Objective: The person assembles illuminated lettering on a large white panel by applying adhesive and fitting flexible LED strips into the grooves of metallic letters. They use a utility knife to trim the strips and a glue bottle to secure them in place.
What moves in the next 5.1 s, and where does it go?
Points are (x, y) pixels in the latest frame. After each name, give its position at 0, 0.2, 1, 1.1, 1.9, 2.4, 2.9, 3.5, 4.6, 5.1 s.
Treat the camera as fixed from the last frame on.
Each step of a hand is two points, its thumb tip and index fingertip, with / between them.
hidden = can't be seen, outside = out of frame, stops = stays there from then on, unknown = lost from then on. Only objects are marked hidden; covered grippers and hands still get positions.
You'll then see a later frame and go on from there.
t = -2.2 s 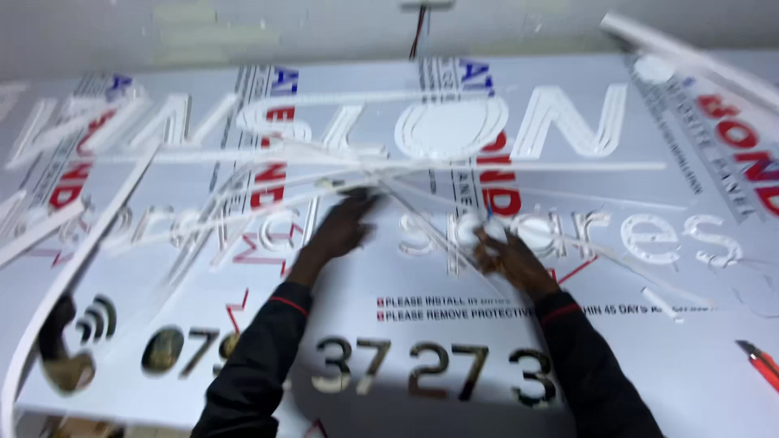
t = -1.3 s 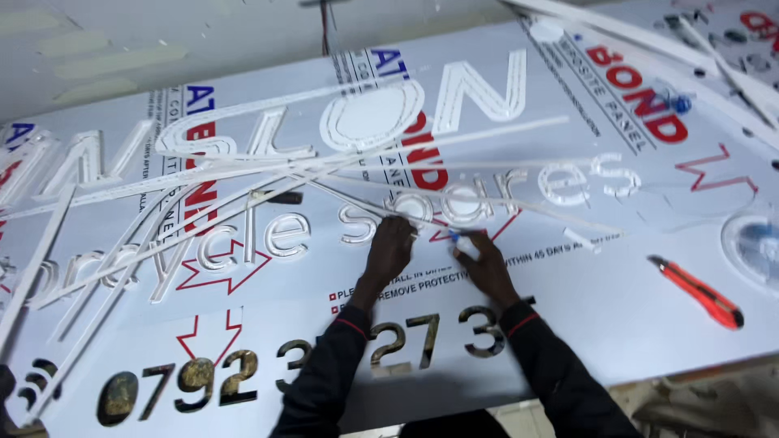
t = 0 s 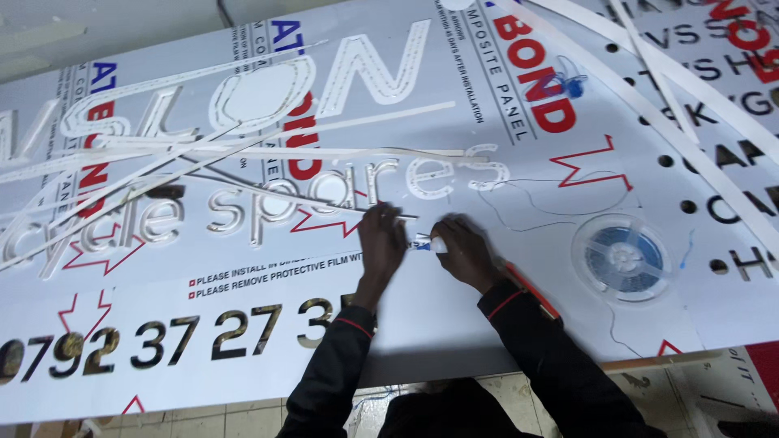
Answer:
white glue bottle with blue nozzle: (435, 245) (480, 220) (454, 232) (465, 234) (514, 221) (597, 187) (465, 197) (441, 160) (440, 201) (441, 196)
long flexible white edging strip: (274, 195) (275, 194) (248, 204) (255, 206) (290, 196) (301, 190) (297, 202) (275, 174) (277, 186) (288, 181)
left hand: (405, 223)/(405, 212) (405, 223)/(402, 213) (409, 231)/(409, 221) (408, 230)/(409, 221) (428, 217)/(429, 208) (430, 217)/(432, 207) (424, 221)/(421, 215) (415, 231)/(410, 211) (415, 223)/(410, 198) (414, 221)/(403, 184)
right hand: (436, 257)/(430, 238) (474, 231)/(471, 205) (450, 243)/(445, 223) (464, 249)/(460, 231) (505, 234)/(494, 207) (579, 195)/(582, 172) (454, 214)/(447, 200) (417, 177)/(415, 167) (434, 210)/(421, 190) (435, 209)/(420, 184)

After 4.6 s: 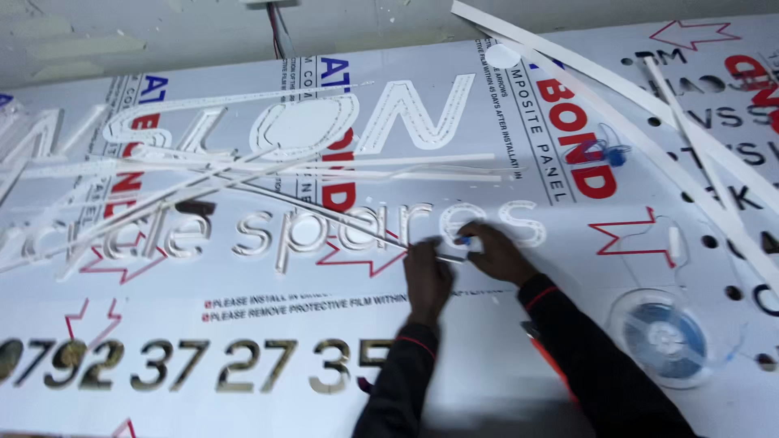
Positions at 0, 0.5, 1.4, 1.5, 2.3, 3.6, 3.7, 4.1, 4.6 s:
white glue bottle with blue nozzle: (471, 242) (472, 238) (473, 227) (474, 221) (469, 221) (453, 248) (457, 246) (510, 228) (509, 232)
left hand: (443, 262)/(441, 235) (441, 259)/(435, 220) (442, 264)/(437, 226) (444, 263)/(439, 225) (442, 259)/(438, 221) (446, 264)/(447, 231) (447, 266)/(451, 238) (450, 259)/(458, 232) (467, 252)/(472, 238)
right hand: (463, 251)/(453, 229) (465, 250)/(453, 223) (458, 249)/(445, 228) (459, 243)/(444, 225) (456, 249)/(445, 222) (467, 257)/(451, 228) (468, 256)/(448, 228) (503, 248)/(491, 219) (492, 240)/(486, 229)

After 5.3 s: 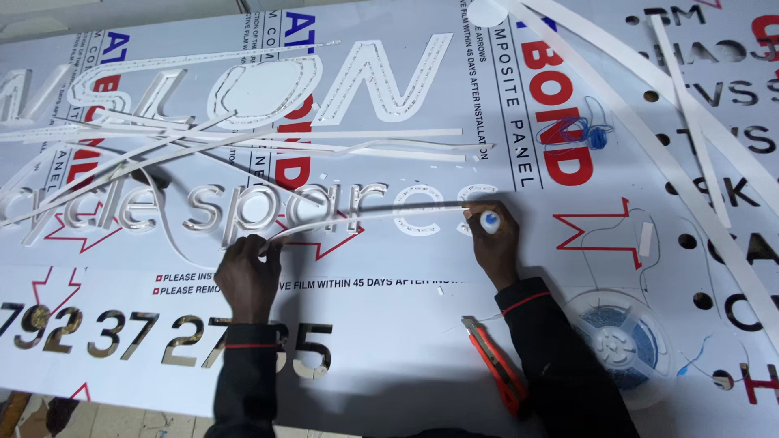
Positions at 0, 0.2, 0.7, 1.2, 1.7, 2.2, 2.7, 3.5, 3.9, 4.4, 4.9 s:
white glue bottle with blue nozzle: (489, 221) (487, 223) (466, 233) (479, 221) (451, 210) (478, 182) (484, 196) stops
long flexible white edging strip: (231, 258) (235, 271) (202, 289) (201, 283) (216, 277) (266, 257) (305, 230) (353, 223) (356, 221) (350, 226) (345, 231)
left hand: (278, 249)/(271, 256) (321, 275)/(317, 268) (414, 230)/(425, 220) (404, 223)/(418, 209) (408, 227)/(424, 211) (407, 204)/(416, 192) (409, 195)/(416, 194) stops
right hand: (468, 215)/(471, 215) (464, 223)/(464, 219) (451, 235)/(447, 228) (458, 221)/(457, 216) (439, 213)/(437, 199) (462, 170)/(471, 171) (468, 179)/(485, 176) stops

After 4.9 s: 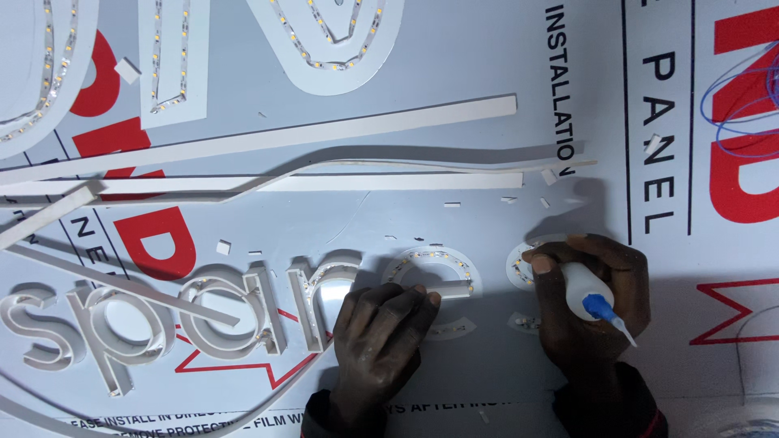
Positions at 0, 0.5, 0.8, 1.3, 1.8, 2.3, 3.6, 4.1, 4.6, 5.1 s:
white glue bottle with blue nozzle: (588, 294) outside outside (643, 435) (612, 395) (580, 348) outside outside outside (633, 422)
long flexible white edging strip: (256, 411) outside outside outside outside outside outside outside outside outside
left hand: (424, 309)/(437, 303) outside outside outside/(458, 433) (446, 436)/(456, 436) outside (426, 437)/(454, 425) (422, 434)/(452, 426) outside/(453, 425) (425, 431)/(451, 429)
right hand: (539, 263)/(577, 251) (574, 411)/(605, 391) (573, 408)/(605, 391) (574, 400)/(606, 385) (563, 384)/(612, 352) (555, 365)/(560, 321) outside outside outside (613, 421)/(642, 419)

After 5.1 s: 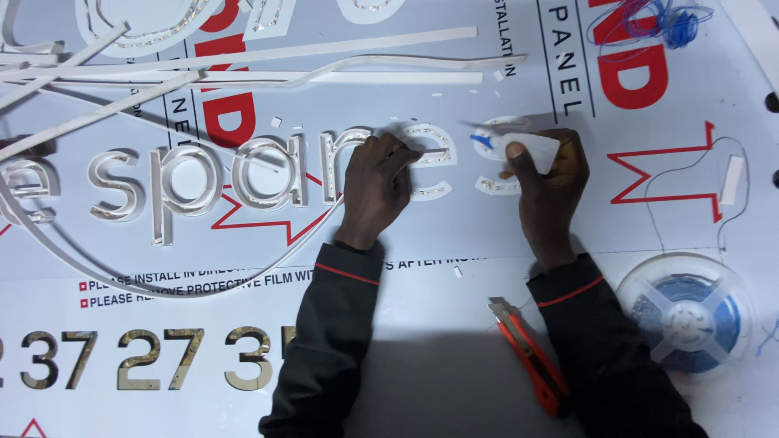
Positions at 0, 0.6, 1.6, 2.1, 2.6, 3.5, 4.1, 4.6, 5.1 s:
white glue bottle with blue nozzle: (523, 151) (569, 126) stops
long flexible white edging strip: (158, 293) (164, 296) (154, 306) (140, 308) (108, 302) (97, 304) (144, 304) (146, 299) (125, 302)
small brown bottle with pale top: (30, 146) (30, 146) (30, 146) (30, 146) (30, 146) (30, 146) (30, 146) (12, 144) (8, 135)
left hand: (401, 172)/(418, 169) (400, 169)/(415, 170) (418, 171)/(432, 166) (416, 178)/(431, 170) (407, 188)/(425, 171) (379, 195)/(403, 167) (54, 201)/(22, 164) (24, 169)/outside outside
right hand: (511, 149)/(530, 150) (553, 132)/(580, 111) (594, 158)/(634, 141) (604, 142)/(625, 150) (449, 180)/(444, 165) (416, 191)/(412, 158) (422, 201)/(401, 154) (427, 200)/(416, 145) (425, 199)/(417, 149)

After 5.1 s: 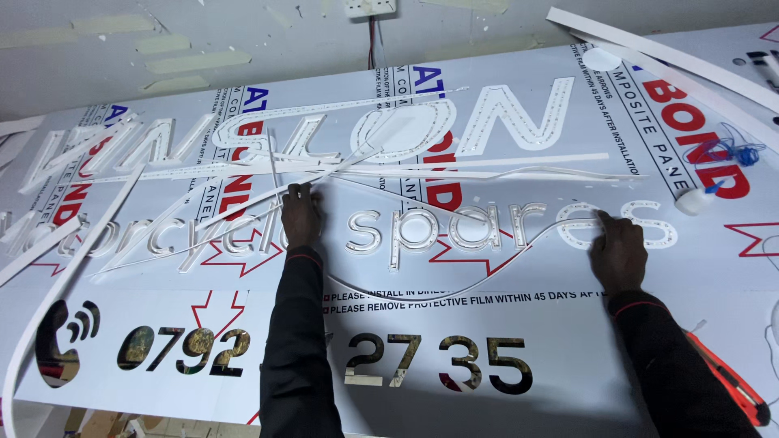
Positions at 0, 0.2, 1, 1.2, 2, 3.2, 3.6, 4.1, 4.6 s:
long flexible white edging strip: (377, 298) (384, 295) (389, 301) (366, 291) (399, 299) (405, 298) (377, 290) (373, 291) (405, 289)
small brown bottle with pale top: (304, 195) (299, 199) (324, 197) (429, 232) (650, 254) (629, 217) (612, 221) (696, 228) (775, 254)
left hand: (316, 201)/(315, 189) (322, 201)/(320, 187) (317, 196)/(323, 193) (415, 247)/(411, 243) (571, 232)/(576, 214) (568, 225)/(563, 216) (562, 232)/(562, 217) (561, 236)/(569, 215) (565, 232)/(573, 214)
right hand: (603, 239)/(597, 204) (601, 240)/(596, 207) (599, 233)/(598, 208) (564, 266)/(563, 254) (669, 230)/(632, 259) (628, 198)/(630, 235) (607, 206)/(611, 239) (679, 234)/(706, 211) (703, 319)/(691, 297)

